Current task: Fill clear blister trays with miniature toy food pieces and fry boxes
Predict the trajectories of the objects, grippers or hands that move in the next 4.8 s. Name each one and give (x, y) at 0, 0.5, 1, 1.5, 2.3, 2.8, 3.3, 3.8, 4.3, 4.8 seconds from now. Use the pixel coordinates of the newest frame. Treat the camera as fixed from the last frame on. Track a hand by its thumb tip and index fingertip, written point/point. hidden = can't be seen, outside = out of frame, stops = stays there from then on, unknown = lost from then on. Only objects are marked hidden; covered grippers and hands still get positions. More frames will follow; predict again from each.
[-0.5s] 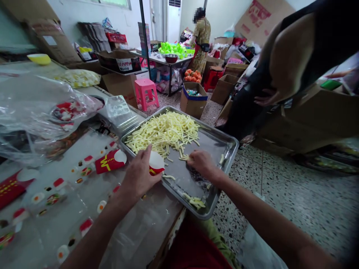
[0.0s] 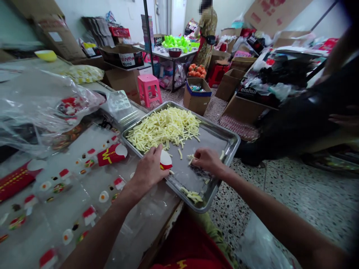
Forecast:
red toy fry box with yellow logo: (165, 161) (174, 163) (182, 156) (182, 148) (179, 153) (193, 156) (188, 155) (183, 154) (178, 151) (177, 152)
small bunch of yellow toy fries: (191, 159) (179, 152) hidden hidden hidden hidden hidden hidden hidden hidden
small bunch of yellow toy fries: hidden hidden hidden hidden hidden hidden (204, 133) (198, 132) (191, 136) (180, 142)
left hand: (166, 167)/(161, 145) (172, 165)/(173, 149) (184, 161)/(185, 142) (185, 155)/(181, 135) (183, 160)/(179, 139) (196, 163)/(187, 145) (195, 166)/(196, 143) (187, 159)/(180, 137) (182, 156)/(173, 137) (182, 158)/(173, 139)
right hand: (193, 159)/(195, 159) (181, 157)/(181, 156) (187, 156)/(183, 153) (196, 134)/(195, 133) (203, 143)/(201, 145) (195, 143)/(194, 145) (192, 163)/(192, 166) (203, 138)/(203, 139) (191, 134)/(191, 134) (183, 141)/(180, 138)

